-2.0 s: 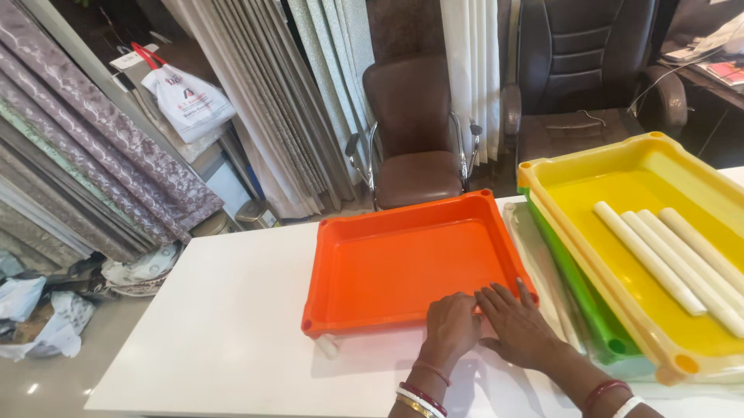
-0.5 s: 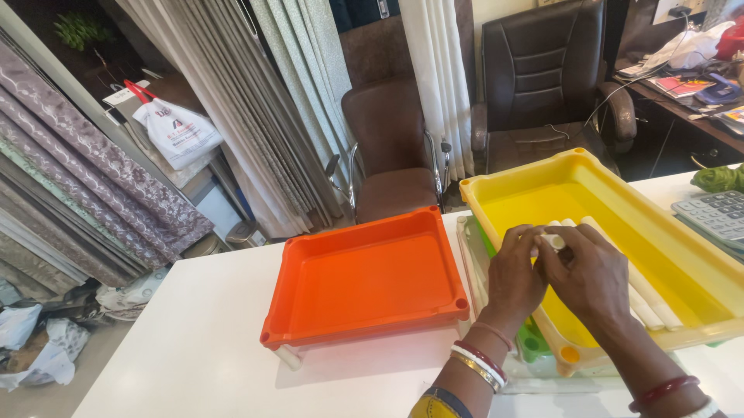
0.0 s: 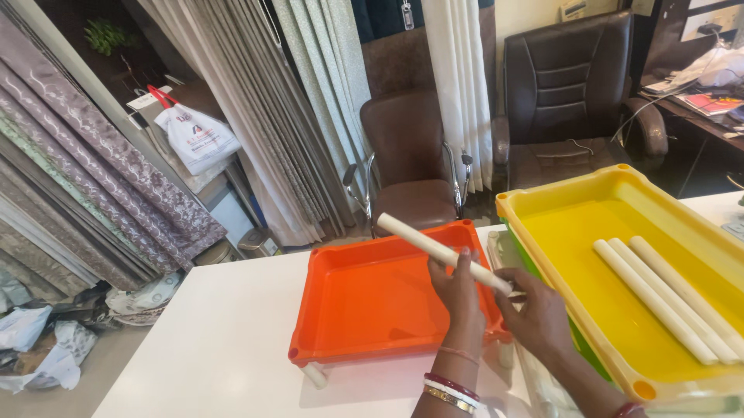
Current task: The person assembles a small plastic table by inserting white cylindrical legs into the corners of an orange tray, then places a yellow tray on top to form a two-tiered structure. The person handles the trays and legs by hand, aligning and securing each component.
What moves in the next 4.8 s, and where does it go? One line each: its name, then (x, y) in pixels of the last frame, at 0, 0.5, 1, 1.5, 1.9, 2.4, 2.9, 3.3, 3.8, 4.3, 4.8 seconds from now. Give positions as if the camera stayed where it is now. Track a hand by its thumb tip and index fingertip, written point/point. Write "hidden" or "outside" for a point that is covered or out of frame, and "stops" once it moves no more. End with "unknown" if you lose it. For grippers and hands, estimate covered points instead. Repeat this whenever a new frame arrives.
white cylindrical leg: (445, 254) (467, 268) (492, 269) (504, 269) (513, 270) (497, 284) (501, 286) (505, 286) (507, 285) (510, 284) (504, 299)
white cylindrical leg: (654, 302) (654, 302) (654, 302) (654, 302) (654, 302) (654, 302) (654, 302) (654, 302) (654, 302) (654, 302) (634, 290)
left hand: (464, 252)/(446, 245) (484, 288)/(478, 279) (508, 293)/(507, 297) (520, 297)/(508, 293) (522, 298)/(511, 296) (521, 306)/(496, 297) (511, 310)/(502, 302) (520, 310)/(499, 299) (524, 311)/(498, 296) (525, 309)/(485, 280) (669, 330)/(635, 293)
right hand: (494, 291)/(498, 271) (476, 321)/(482, 308) (501, 315)/(502, 303) (511, 318)/(513, 306) (510, 313)/(513, 305) (506, 316)/(505, 308) (504, 320)/(505, 311) (508, 321)/(514, 309) (512, 321)/(515, 310) (514, 319)/(523, 293) (658, 327)/(666, 322)

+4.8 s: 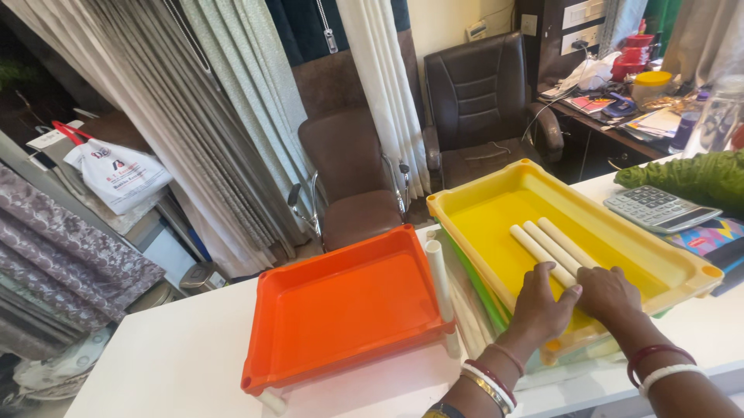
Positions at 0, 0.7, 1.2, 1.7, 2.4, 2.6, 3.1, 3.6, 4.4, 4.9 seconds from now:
white cylindrical leg: (551, 264) (535, 209) (392, 201) (280, 293) (272, 301) (263, 306) (268, 301) (263, 307) (260, 308) (269, 316)
left hand: (578, 291)/(550, 265) (560, 247)/(540, 231) (408, 269)/(391, 239) (281, 332)/(278, 316) (270, 340)/(266, 335) (266, 343)/(263, 335) (275, 340)/(275, 333) (272, 340)/(271, 332) (266, 343)/(268, 333) (275, 343)/(257, 336)
right hand: (574, 293)/(580, 287) (559, 272)/(564, 261) (408, 287)/(405, 261) (289, 346)/(287, 326) (272, 346)/(279, 334) (275, 345)/(279, 335) (283, 345)/(287, 334) (286, 365)/(293, 341) (278, 346)/(284, 337) (282, 351)/(287, 340)

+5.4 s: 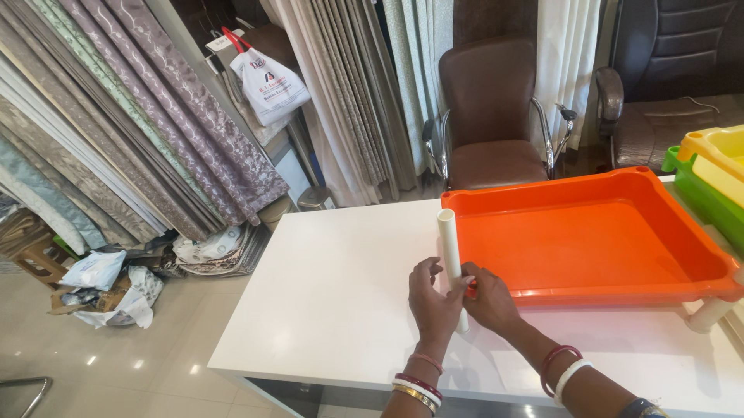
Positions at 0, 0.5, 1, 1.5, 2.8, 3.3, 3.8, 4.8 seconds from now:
left hand: (468, 278)/(440, 262) (460, 274)/(451, 259) (464, 276)/(450, 267) (462, 277)/(452, 267) (465, 277)/(453, 264) (463, 278)/(459, 265) (474, 279)/(451, 269) (464, 279)/(432, 253)
right hand: (459, 292)/(462, 278) (457, 288)/(458, 279) (459, 292)/(462, 282) (461, 293)/(462, 281) (458, 295)/(454, 276) (457, 295)/(460, 279) (461, 295)/(461, 281) (477, 318)/(472, 292)

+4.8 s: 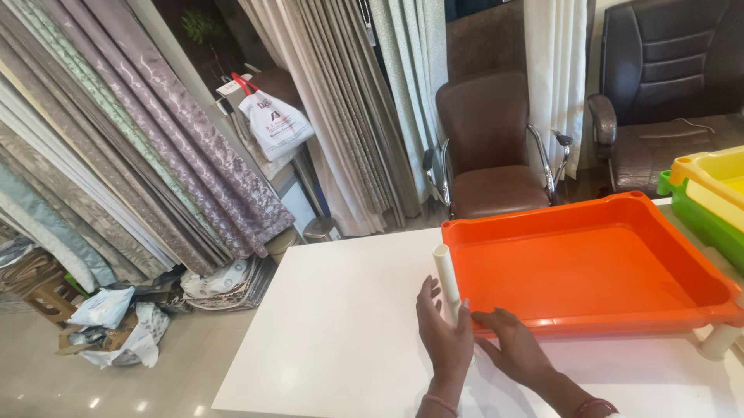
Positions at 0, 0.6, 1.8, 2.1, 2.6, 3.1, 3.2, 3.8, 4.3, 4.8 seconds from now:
orange plastic tray: (581, 267) (581, 267) (581, 267) (581, 267) (581, 267) (581, 267) (581, 267) (581, 267) (581, 267) (552, 262)
white cylindrical leg: hidden outside outside outside (580, 32) (466, 149) (465, 158) (445, 174) (435, 180) (433, 188)
left hand: (464, 303)/(431, 277) (576, 293)/(564, 273) outside outside (586, 70)/(564, 24) (474, 180)/(466, 168) (471, 186)/(465, 174) (453, 200)/(449, 192) (446, 206)/(439, 196) (448, 213)/(441, 204)
right hand: (479, 342)/(474, 316) (637, 354)/(633, 337) outside outside (553, 131)/(553, 111) (462, 205)/(466, 193) (462, 209)/(463, 197) (449, 219)/(449, 204) (443, 224)/(444, 216) (440, 296)/(458, 259)

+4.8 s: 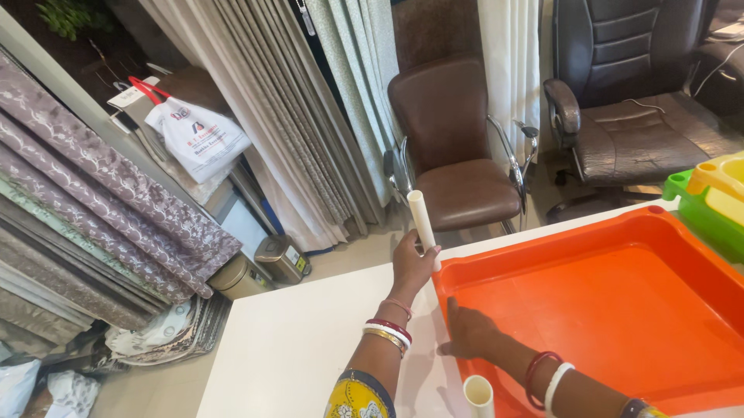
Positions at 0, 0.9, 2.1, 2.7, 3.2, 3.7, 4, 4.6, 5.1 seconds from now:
orange plastic tray: (599, 325) (543, 312) (539, 328) (545, 322) stops
white cylindrical leg: hidden (676, 169) (603, 160) stops
white cylindrical leg: (480, 398) outside outside outside stops
white cylindrical leg: (424, 230) (390, 300) (419, 351) (420, 343) (422, 338) (409, 345) (409, 341) (432, 372) (422, 365)
left hand: (438, 248)/(428, 237) (408, 313)/(407, 319) (436, 366)/(421, 353) (429, 374)/(426, 358) (437, 372)/(432, 362) (433, 365)/(423, 362) (438, 369)/(420, 360) (456, 396)/(434, 383) (434, 377)/(425, 376)
right hand: (441, 353)/(455, 299) (537, 379)/(510, 363) (490, 417)/(480, 370) (422, 373)/(424, 348) (419, 369)/(428, 346) (412, 372)/(422, 362) (408, 368)/(421, 356) (437, 402)/(429, 369) (423, 385)/(422, 362)

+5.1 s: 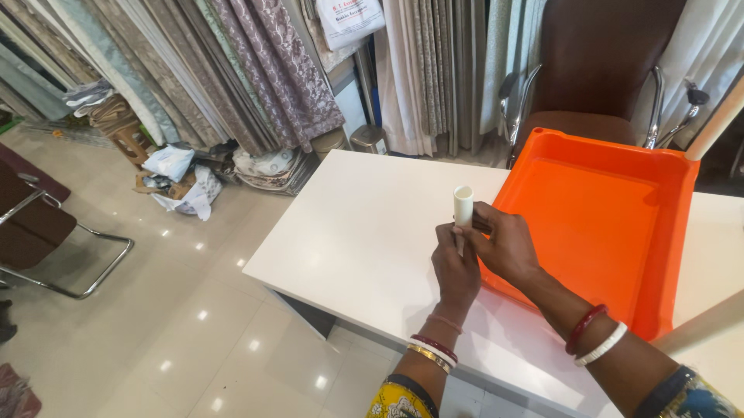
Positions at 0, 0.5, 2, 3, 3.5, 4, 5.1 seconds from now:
orange plastic tray: (591, 226) (591, 226) (571, 241) (550, 260) (564, 260) (573, 263) (552, 265)
white cylindrical leg: (721, 118) (721, 118) (733, 109) outside outside outside (742, 314)
white cylindrical leg: (709, 324) (709, 324) (696, 332) (468, 332) (431, 292) (431, 291) (398, 266)
white cylindrical leg: (463, 221) (460, 222) (453, 238) (411, 192) (443, 157) (455, 158) (456, 148)
left hand: (468, 232)/(461, 232) (473, 241)/(459, 243) (622, 367)/(609, 329) (487, 341)/(483, 318) (518, 310)/(484, 280) outside outside
right hand: (458, 231)/(463, 220) (459, 231)/(463, 199) (631, 296)/(631, 282) (564, 342)/(577, 326) (680, 294)/(707, 271) outside (697, 322)/(689, 272)

